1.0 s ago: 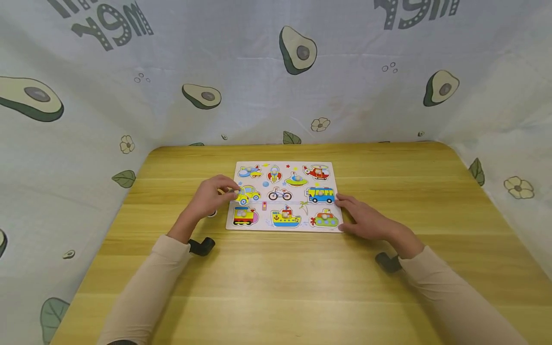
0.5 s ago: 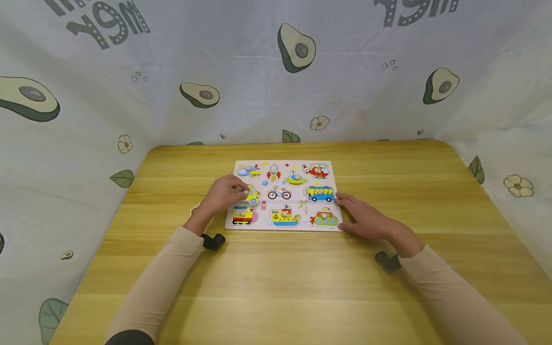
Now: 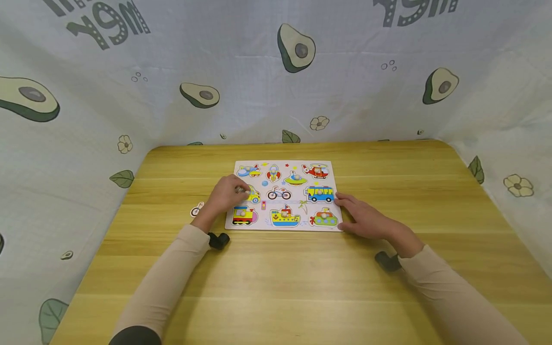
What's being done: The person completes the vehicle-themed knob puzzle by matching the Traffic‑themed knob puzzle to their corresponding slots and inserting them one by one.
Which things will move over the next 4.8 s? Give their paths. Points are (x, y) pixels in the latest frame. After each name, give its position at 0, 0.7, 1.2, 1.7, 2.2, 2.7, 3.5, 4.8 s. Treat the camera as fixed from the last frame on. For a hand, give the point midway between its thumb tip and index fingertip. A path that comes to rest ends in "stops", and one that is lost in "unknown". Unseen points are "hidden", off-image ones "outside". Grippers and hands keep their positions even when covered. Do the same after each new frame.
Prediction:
bicycle puzzle piece: (198, 210) (198, 210) (198, 210) (198, 210) (198, 210) (205, 209) (208, 201) (252, 185)
left hand: (258, 194) (258, 190) (257, 188) (226, 192) (213, 200) (212, 207) (214, 200) (260, 184)

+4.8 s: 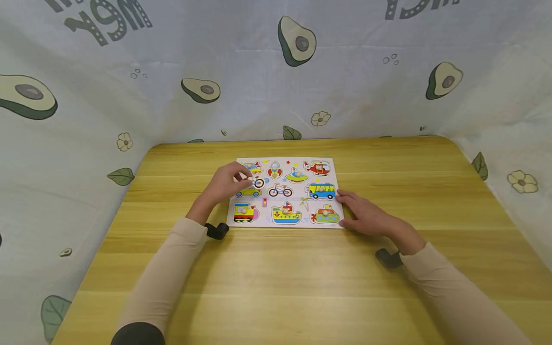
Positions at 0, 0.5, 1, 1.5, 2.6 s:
bicycle puzzle piece: (253, 182) (280, 191) (282, 192) (281, 191) (276, 194)
left hand: (261, 181) (287, 191) (290, 192) (289, 191) (267, 207)

